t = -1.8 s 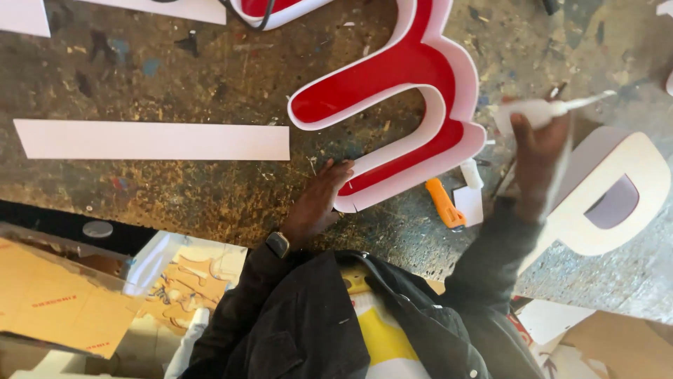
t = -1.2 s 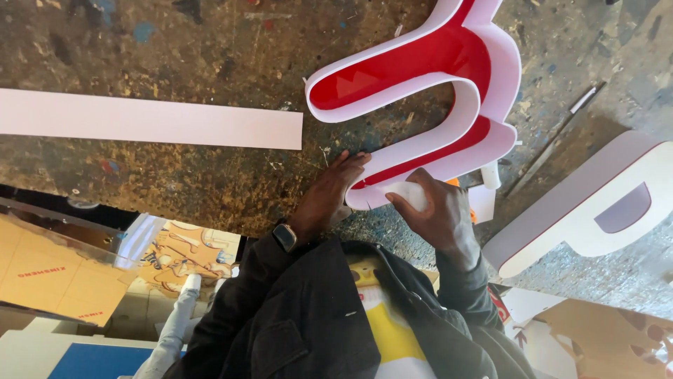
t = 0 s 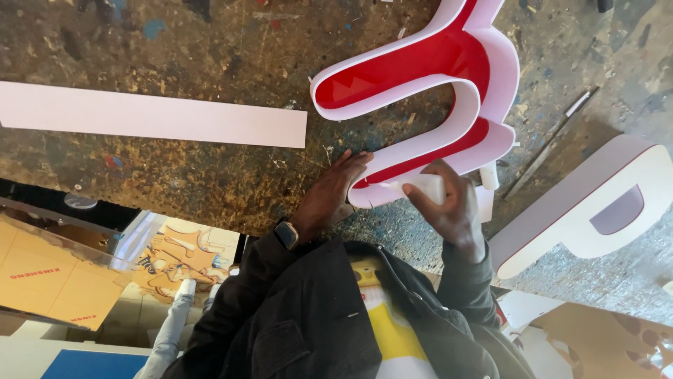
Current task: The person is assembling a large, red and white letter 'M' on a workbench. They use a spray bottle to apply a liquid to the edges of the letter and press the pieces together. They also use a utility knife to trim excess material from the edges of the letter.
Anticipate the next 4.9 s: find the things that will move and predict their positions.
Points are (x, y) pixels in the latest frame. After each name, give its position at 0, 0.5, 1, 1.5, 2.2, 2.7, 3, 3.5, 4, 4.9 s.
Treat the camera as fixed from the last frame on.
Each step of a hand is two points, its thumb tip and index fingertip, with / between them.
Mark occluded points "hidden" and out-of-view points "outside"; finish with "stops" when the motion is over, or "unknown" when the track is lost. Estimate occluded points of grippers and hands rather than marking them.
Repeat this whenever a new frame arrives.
red and white letter M: (449, 55) (452, 52) (450, 53) (452, 51) (447, 54) (442, 49) (458, 51) (457, 61) (462, 62) (473, 82)
white squeeze bottle with thin nozzle: (425, 188) (422, 201) (415, 209) (412, 214) (407, 211) (506, 217) (542, 153) (539, 150) (548, 150) (548, 150)
small white spray bottle: (489, 176) (489, 176) (489, 176) (489, 176) (489, 176) (489, 176) (489, 176) (460, 176) (424, 176) (468, 210)
left hand: (349, 201)/(366, 167) (349, 198)/(366, 166) (347, 200)/(366, 165) (352, 200)/(370, 165) (351, 201)/(371, 168) (361, 197)/(372, 155) (363, 196)/(377, 163) (367, 200)/(368, 164) (365, 200)/(372, 165) (377, 220)/(377, 172)
right hand: (396, 184)/(415, 183) (400, 198)/(417, 202) (392, 206)/(410, 206) (387, 213)/(404, 209) (378, 211)/(399, 204) (513, 233)/(510, 215) (540, 161)/(577, 155) (512, 167)/(519, 162) (415, 168)/(425, 190) (486, 182)/(484, 189)

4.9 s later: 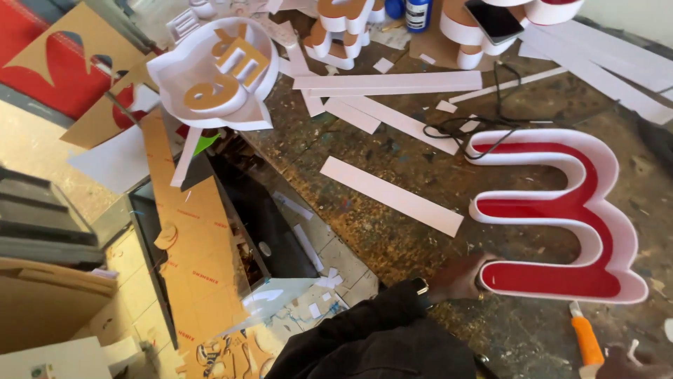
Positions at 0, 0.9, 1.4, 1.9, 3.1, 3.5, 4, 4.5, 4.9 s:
red and white letter M: (576, 205) (575, 203) (581, 205) (592, 207) (591, 209) (598, 208) (594, 206) (585, 204) (585, 205)
small white spray bottle: (595, 372) (581, 370) stops
left hand: (493, 301)/(501, 260) (492, 290)/(505, 259) (492, 292)/(514, 264) (501, 289)/(492, 282) (498, 285)/(491, 282) (501, 283)/(494, 280) (485, 280)/(494, 273) (499, 281)/(497, 272) (496, 282)/(496, 266)
right hand: (616, 346)/(615, 356) (500, 291)/(506, 289) (500, 290)/(505, 288) (503, 291)/(508, 288) (502, 285)/(511, 286) (507, 284)/(514, 284) (509, 284)/(514, 285) (662, 324)/(667, 328) outside

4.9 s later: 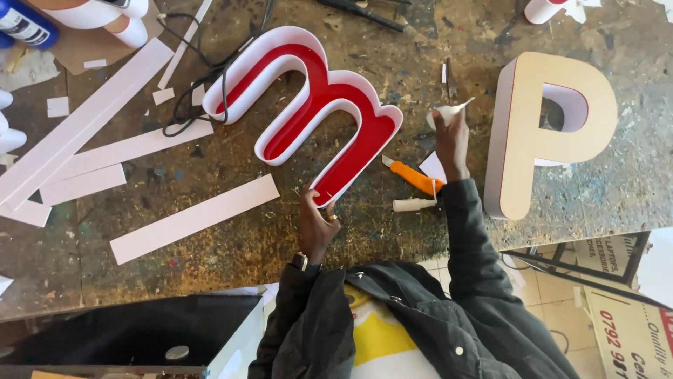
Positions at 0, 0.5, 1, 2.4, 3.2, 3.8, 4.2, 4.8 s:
white squeeze bottle with thin nozzle: (443, 116) (383, 192) (367, 200) (429, 143) (436, 136) stops
small white spray bottle: (410, 204) (410, 204) (410, 204) (410, 204) (402, 206) (400, 211) (363, 198) (374, 169)
right hand: (436, 109)/(448, 106) (367, 190)/(373, 184) (350, 199)/(359, 194) (425, 141)/(445, 139) (401, 196)/(418, 215) (403, 200)/(397, 194) (369, 215)/(360, 196) (379, 182)/(370, 172)

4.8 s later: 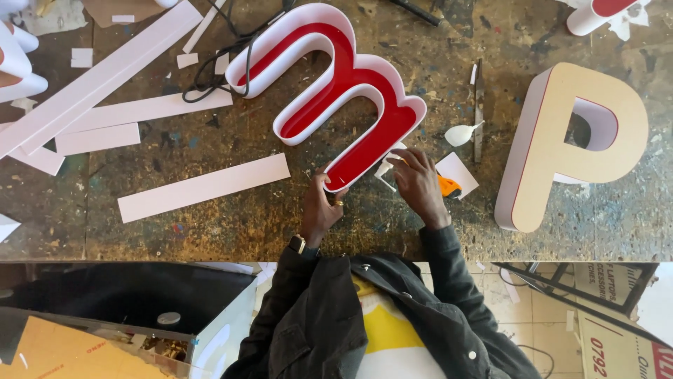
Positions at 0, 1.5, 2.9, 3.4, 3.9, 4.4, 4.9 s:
small white spray bottle: (391, 160) hidden (446, 156) stops
left hand: (347, 190)/(332, 182) (350, 192)/(333, 183) (347, 191)/(334, 187) (342, 193)/(329, 192) (335, 197)/(329, 193) stops
right hand: (394, 174)/(387, 163) (369, 166)/(380, 186) (356, 187)/(357, 170) (350, 184)/(355, 179) (349, 182)/(354, 179) stops

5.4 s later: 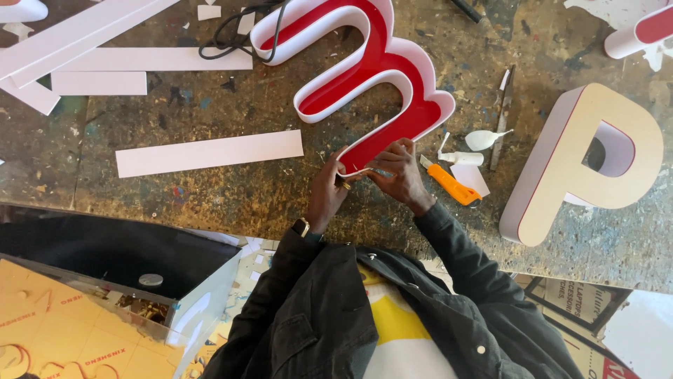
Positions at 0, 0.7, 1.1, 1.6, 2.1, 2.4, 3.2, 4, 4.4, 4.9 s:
red and white letter M: (374, 62) (372, 63) (374, 63) (374, 62) (374, 63) (375, 63) (381, 60) (390, 57) (396, 57) (390, 58)
left hand: (348, 180)/(343, 177) (350, 178)/(342, 176) (352, 179)/(345, 176) (354, 177)/(343, 175) (352, 178)/(344, 176) (348, 179)/(345, 176) (351, 177)/(347, 175) (352, 178)/(352, 176) (356, 183)/(355, 163) (352, 176)/(352, 173)
right hand: (363, 169)/(368, 168) (362, 169)/(369, 169) (362, 168)/(368, 167) (362, 169)/(368, 168) (361, 170)/(367, 168) (363, 170)/(368, 168) (364, 171)/(370, 169) (369, 169)/(377, 162) (378, 170)/(383, 159) (364, 171)/(369, 167)

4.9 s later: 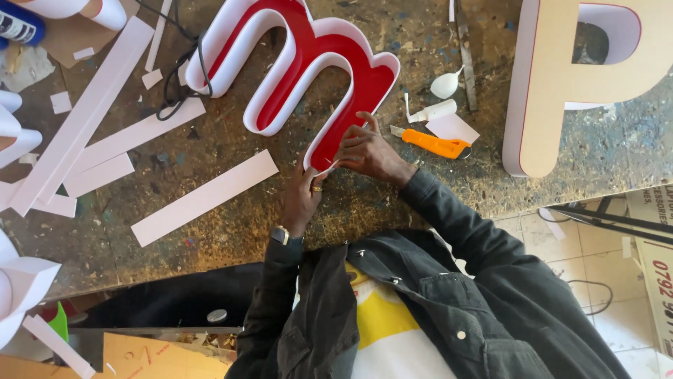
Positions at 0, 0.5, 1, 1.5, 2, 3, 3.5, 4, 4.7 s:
red and white letter M: (309, 48) (305, 46) (301, 48) (299, 43) (303, 37) (293, 35) (300, 36) (295, 37) (285, 38)
left hand: (323, 175)/(324, 171) (326, 167)/(320, 170) (324, 167)/(320, 172) (336, 163)/(311, 155) (235, 87)/(226, 90) (248, 108)/(245, 97) (305, 171)/(266, 125) (292, 166)/(286, 148) (295, 163)/(292, 159)
right hand: (331, 167)/(336, 160) (328, 161)/(333, 157) (324, 160)/(331, 156) (330, 161)/(333, 152) (373, 164)/(373, 153) (360, 183)/(356, 178) (347, 198)/(345, 195) (308, 168)/(306, 152) (304, 154)/(308, 149)

